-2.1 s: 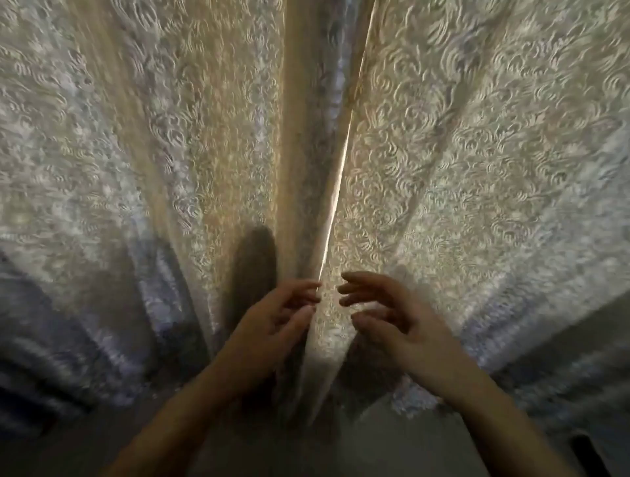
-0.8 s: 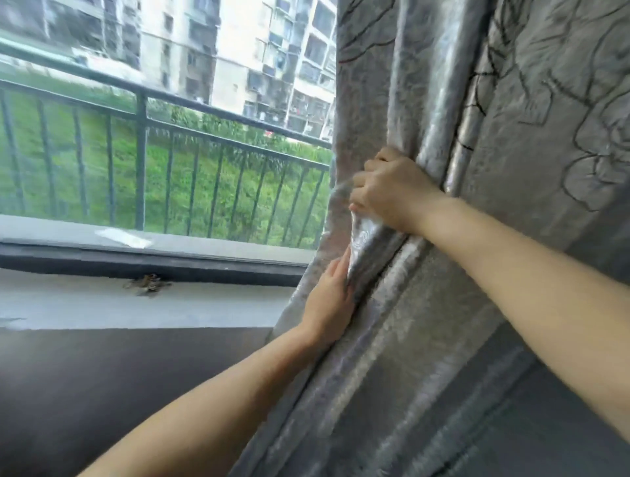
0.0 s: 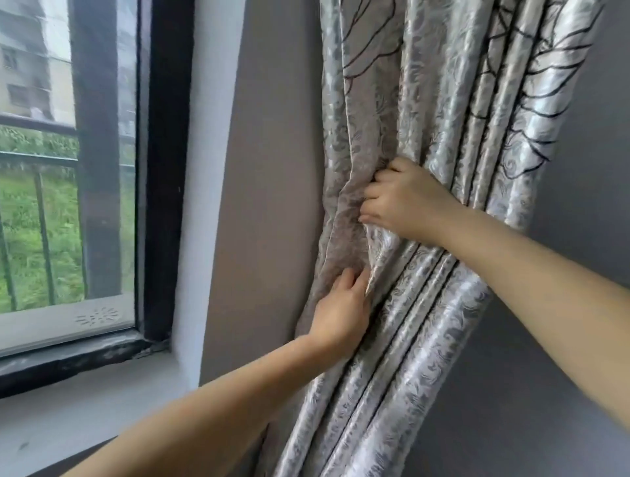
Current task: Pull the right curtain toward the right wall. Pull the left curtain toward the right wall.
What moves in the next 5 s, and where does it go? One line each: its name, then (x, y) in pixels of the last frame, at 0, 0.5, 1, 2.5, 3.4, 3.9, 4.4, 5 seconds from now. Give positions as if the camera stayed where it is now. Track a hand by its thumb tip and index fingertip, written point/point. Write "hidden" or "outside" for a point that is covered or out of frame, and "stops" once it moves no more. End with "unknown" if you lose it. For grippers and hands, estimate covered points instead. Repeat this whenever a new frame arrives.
silver floral curtain: (428, 226) (492, 228) (450, 243) hidden hidden hidden hidden hidden
left hand: (363, 289)/(367, 258) (441, 284)/(444, 258) (404, 300)/(397, 294) unknown
right hand: (365, 217)/(378, 217) (449, 221)/(451, 218) (396, 235)/(394, 235) unknown

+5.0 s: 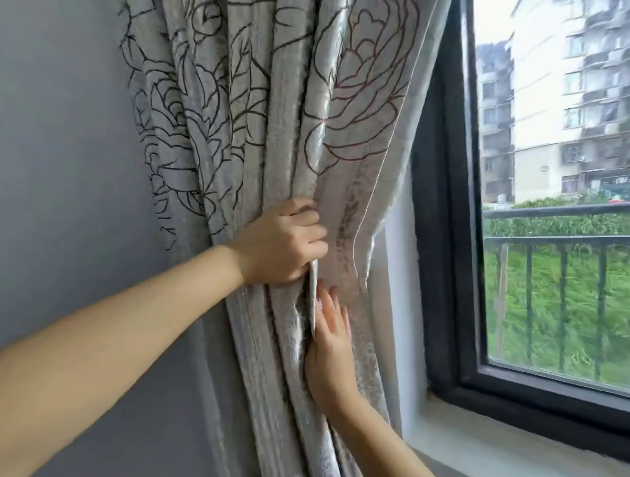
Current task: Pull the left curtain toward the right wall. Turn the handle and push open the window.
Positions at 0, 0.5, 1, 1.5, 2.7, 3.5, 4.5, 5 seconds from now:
silver floral curtain: (281, 226) (179, 233) (160, 266) (232, 361) outside hidden hidden hidden
black-framed glass window sash: (551, 187) (551, 187) (551, 187) (551, 187) (551, 187) (551, 187) (551, 187) outside
left hand: (304, 244)/(302, 250) (189, 245)/(190, 249) (166, 257)/(171, 260) (241, 389)/(274, 374) outside outside outside outside
right hand: (319, 325)/(310, 283) (213, 297)/(199, 266) (184, 318)/(185, 288) (285, 407)/(286, 376) unknown

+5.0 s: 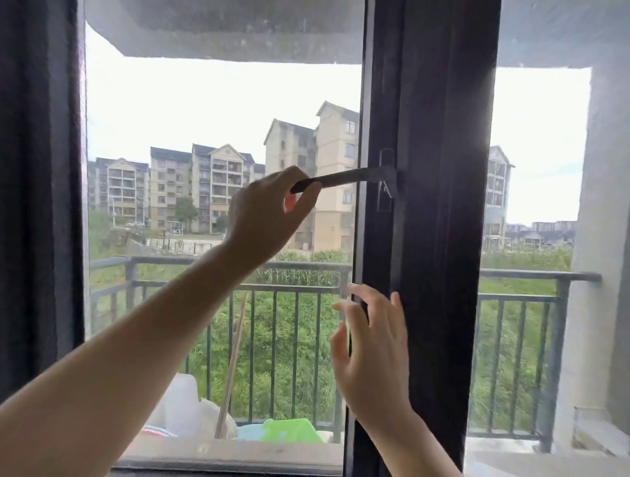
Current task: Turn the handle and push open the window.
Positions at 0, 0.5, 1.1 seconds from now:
black-framed glass window sash: (226, 236) (242, 246) (235, 245)
left hand: (317, 180)/(309, 184) (290, 254)/(294, 238) (280, 249)/(286, 235)
right hand: (342, 323)/(338, 307) (319, 314)/(317, 309) (306, 275)/(306, 265)

